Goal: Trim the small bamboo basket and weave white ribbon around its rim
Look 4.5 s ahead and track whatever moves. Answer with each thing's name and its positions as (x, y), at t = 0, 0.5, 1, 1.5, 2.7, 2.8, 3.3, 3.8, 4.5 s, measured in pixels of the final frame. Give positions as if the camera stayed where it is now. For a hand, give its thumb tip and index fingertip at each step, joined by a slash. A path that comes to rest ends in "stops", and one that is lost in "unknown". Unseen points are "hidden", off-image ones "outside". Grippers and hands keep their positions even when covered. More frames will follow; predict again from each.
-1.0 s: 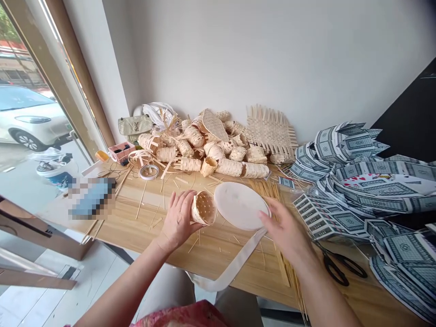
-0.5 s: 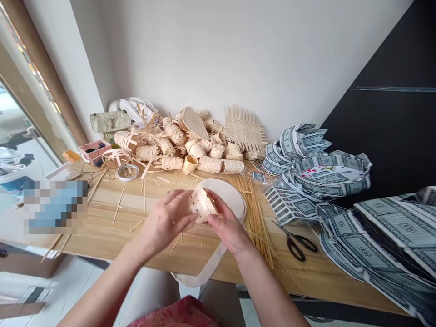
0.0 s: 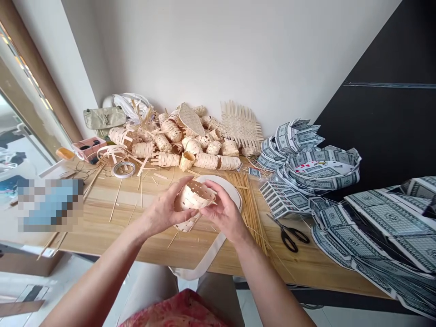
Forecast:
small woven bamboo basket: (194, 202) (200, 193) (197, 195) (185, 203) (187, 211) (184, 208) (190, 207) (178, 208) (179, 213)
black-handled scissors: (287, 233) (287, 233) (287, 233) (287, 233) (287, 234) (287, 234) (271, 225) (204, 215) (201, 214)
left hand: (196, 212)/(193, 178) (200, 210)/(191, 172) (196, 213)/(185, 171) (190, 203)/(168, 171) (181, 203)/(184, 190) (182, 204)/(180, 188) (184, 205)/(184, 190) (186, 216)/(179, 192) (189, 224)/(181, 196)
right hand: (201, 208)/(204, 181) (195, 207)/(208, 174) (207, 212)/(213, 173) (232, 198)/(227, 198) (286, 236)/(289, 233) (285, 236)/(287, 233) (268, 228)/(256, 213) (213, 223)/(203, 201) (212, 220)/(199, 201)

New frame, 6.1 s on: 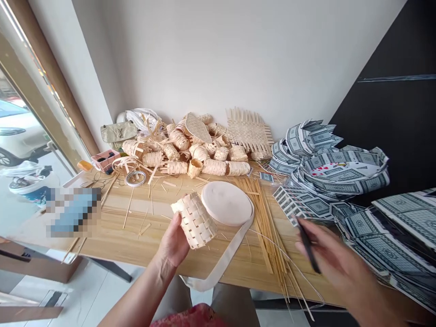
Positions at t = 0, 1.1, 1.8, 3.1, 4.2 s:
small woven bamboo basket: (194, 220) (196, 226) (195, 223) (202, 229) (198, 217)
black-handled scissors: (305, 240) (214, 228) (216, 229) (227, 237) hidden
left hand: (177, 211)/(189, 201) (186, 225)/(182, 202) (188, 228)/(181, 202) (198, 239)/(187, 205) (186, 207)/(190, 189)
right hand: (300, 239)/(288, 216) (225, 236)/(210, 214) (229, 237)/(213, 212) (240, 240)/(225, 221) unknown

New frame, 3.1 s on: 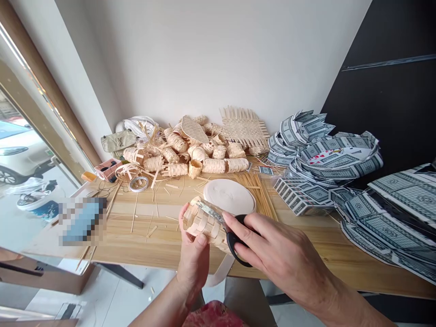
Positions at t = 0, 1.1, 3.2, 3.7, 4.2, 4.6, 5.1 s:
small woven bamboo basket: (205, 224) (201, 214) (172, 213) stops
black-handled scissors: (228, 229) hidden (317, 240) stops
left hand: (202, 234)/(190, 205) (189, 206)/(192, 189) (173, 221)/(159, 193) (239, 238)/(239, 211) (242, 181)/(239, 179) (178, 131)/(181, 120) (137, 88)/(142, 79)

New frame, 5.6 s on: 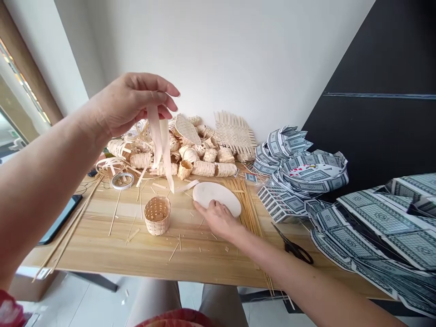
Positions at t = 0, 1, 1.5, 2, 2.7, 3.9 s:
roll of white ribbon: (217, 199) (236, 175) (229, 183) (217, 197) stops
right hand: (216, 215)/(197, 201) (243, 166)/(241, 167) unknown

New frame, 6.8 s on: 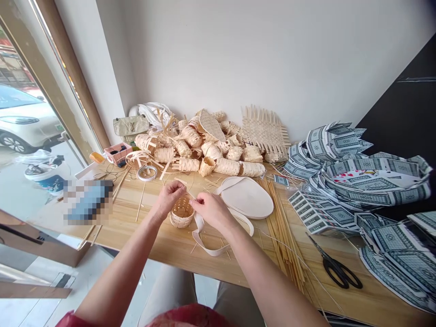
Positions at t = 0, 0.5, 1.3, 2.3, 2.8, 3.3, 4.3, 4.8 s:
left hand: (187, 188)/(184, 193) (185, 188)/(183, 193) (183, 190)/(184, 189) (182, 196)/(183, 190) stops
right hand: (192, 201)/(199, 209) (194, 196)/(192, 202) (194, 196)/(192, 201) (195, 197)/(192, 200) (200, 197)/(196, 205) (201, 202)/(198, 210) (200, 203)/(200, 213) (196, 196)/(196, 201)

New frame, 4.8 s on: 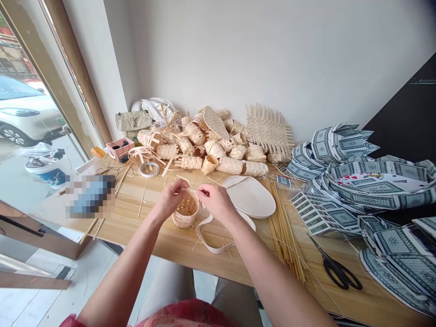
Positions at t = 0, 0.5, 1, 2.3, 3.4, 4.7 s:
left hand: (187, 194)/(189, 190) (187, 193)/(190, 191) (187, 193)/(187, 192) (188, 194)/(186, 193) (212, 217)/(211, 194) (191, 211)/(197, 208)
right hand: (199, 193)/(199, 199) (201, 191)/(198, 197) (203, 195)/(198, 199) (198, 196)/(197, 197) (210, 198)/(207, 203) (202, 206)/(196, 214)

